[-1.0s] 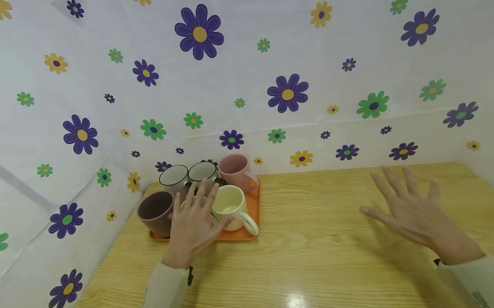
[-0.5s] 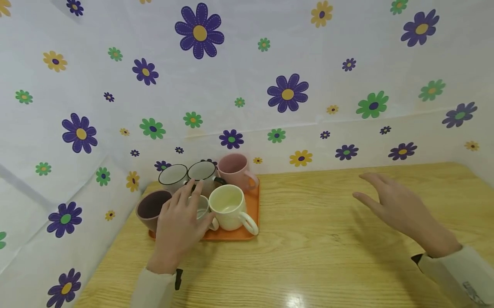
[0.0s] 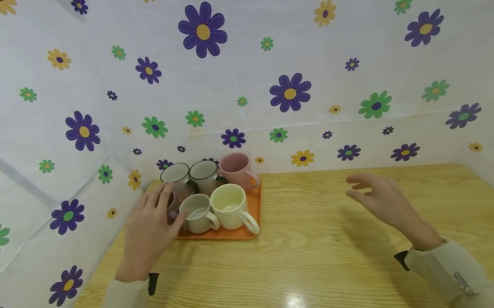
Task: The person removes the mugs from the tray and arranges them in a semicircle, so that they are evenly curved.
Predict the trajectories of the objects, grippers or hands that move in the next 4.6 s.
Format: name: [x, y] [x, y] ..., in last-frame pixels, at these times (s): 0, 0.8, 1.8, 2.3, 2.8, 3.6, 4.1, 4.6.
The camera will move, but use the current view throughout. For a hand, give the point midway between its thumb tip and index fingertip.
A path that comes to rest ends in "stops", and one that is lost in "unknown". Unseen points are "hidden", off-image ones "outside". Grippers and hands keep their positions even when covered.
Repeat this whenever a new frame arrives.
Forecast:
left hand: [183, 196] [150, 202] [143, 216] [147, 221] [154, 225] [160, 228] stops
right hand: [345, 185] [328, 180] [308, 181] [298, 183] [288, 189] [273, 199] [261, 207] [254, 214]

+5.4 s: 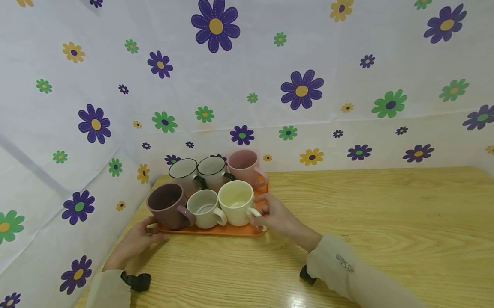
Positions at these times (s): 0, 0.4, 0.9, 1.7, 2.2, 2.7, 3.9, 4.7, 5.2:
pale yellow mug with large loop handle: [237, 203] [239, 204] [245, 204] [273, 196] [282, 199] [286, 202] [290, 206] [291, 206] [287, 209]
right hand: [254, 209] [257, 205] [267, 202] [297, 193] [306, 197] [310, 199] [310, 215] stops

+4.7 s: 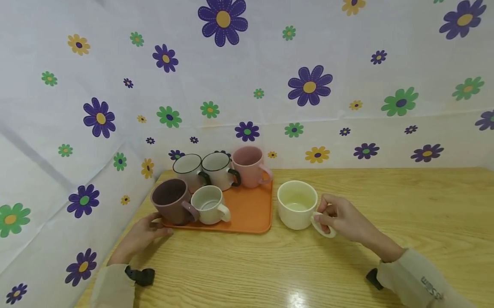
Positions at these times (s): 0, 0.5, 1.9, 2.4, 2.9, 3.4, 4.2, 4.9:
right hand: [316, 215] [313, 216] [304, 182] [279, 176] [261, 183] [245, 188] [234, 199] [225, 205]

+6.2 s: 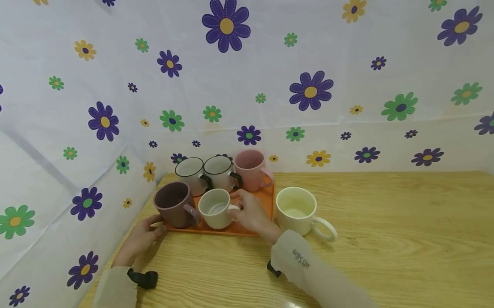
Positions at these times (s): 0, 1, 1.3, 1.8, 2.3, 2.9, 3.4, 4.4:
small off-white mug: [215, 209] [225, 186] [237, 178] [255, 168] [270, 162] [288, 159] [298, 162] [309, 177]
right hand: [231, 203] [242, 181] [254, 173] [271, 164] [286, 159] [302, 157] [312, 160] [322, 175]

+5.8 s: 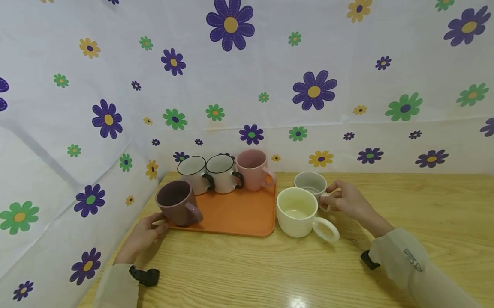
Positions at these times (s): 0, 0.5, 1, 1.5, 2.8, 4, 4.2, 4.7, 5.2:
right hand: [322, 196] [329, 179] [315, 158] [295, 153] [235, 176] [203, 200] [201, 201] [195, 205] [197, 202]

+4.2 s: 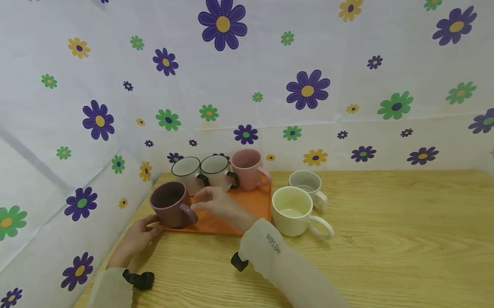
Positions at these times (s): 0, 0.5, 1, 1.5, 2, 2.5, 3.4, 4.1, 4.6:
dark mauve mug: [171, 204] [172, 204] [174, 205] [179, 204] [183, 192] [190, 183] [214, 168] [255, 152] [276, 151]
right hand: [196, 202] [190, 206] [192, 203] [197, 200] [202, 189] [209, 180] [235, 163] [276, 151] [296, 151]

